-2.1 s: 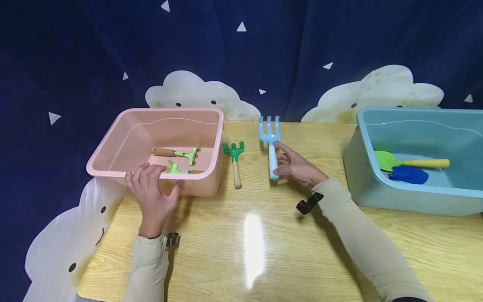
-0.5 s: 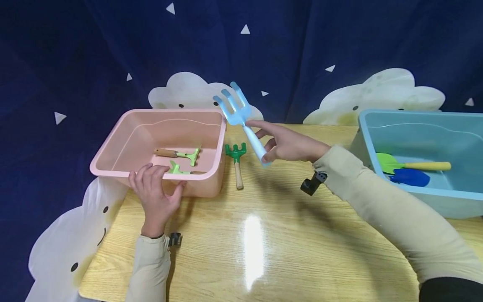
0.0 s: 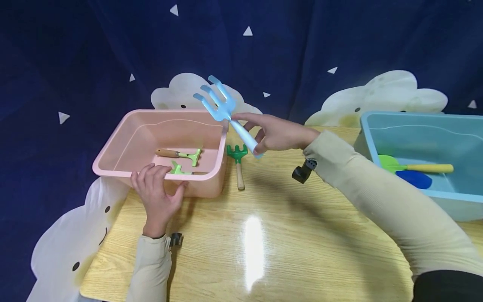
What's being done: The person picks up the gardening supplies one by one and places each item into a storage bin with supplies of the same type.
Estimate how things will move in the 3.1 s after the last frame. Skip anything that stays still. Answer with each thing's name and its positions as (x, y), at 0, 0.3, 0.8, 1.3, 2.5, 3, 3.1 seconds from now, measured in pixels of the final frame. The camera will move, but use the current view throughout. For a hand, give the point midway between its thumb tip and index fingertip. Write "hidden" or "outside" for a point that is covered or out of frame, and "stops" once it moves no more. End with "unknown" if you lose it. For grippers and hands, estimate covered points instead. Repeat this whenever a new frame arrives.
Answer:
light blue garden fork: (230, 119) (221, 122) (214, 126) (196, 124) (176, 127) (178, 129) hidden
right hand: (245, 136) (238, 138) (231, 141) (213, 137) (193, 135) (196, 136) unknown

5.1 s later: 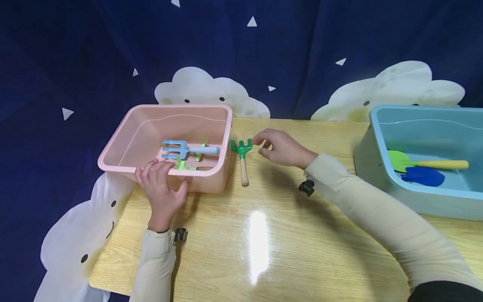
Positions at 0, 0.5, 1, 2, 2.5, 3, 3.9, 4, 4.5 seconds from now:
dark green rake with wooden handle: (243, 161) (243, 161) (243, 161) (243, 162) (245, 162) (251, 162) (253, 166) stops
right hand: (258, 147) (259, 163) (259, 165) (246, 169) (249, 165) (252, 163) (254, 166) stops

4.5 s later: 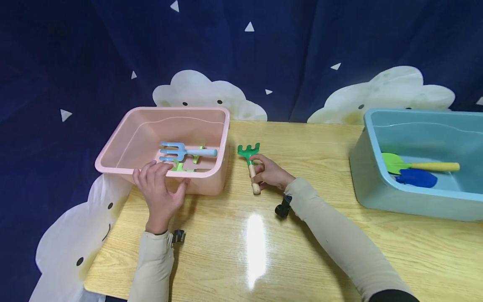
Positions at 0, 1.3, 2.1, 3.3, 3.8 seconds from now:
dark green rake with wooden handle: (251, 167) (262, 140) (258, 134) (252, 122) hidden
right hand: (252, 169) (264, 143) (261, 139) (255, 127) unknown

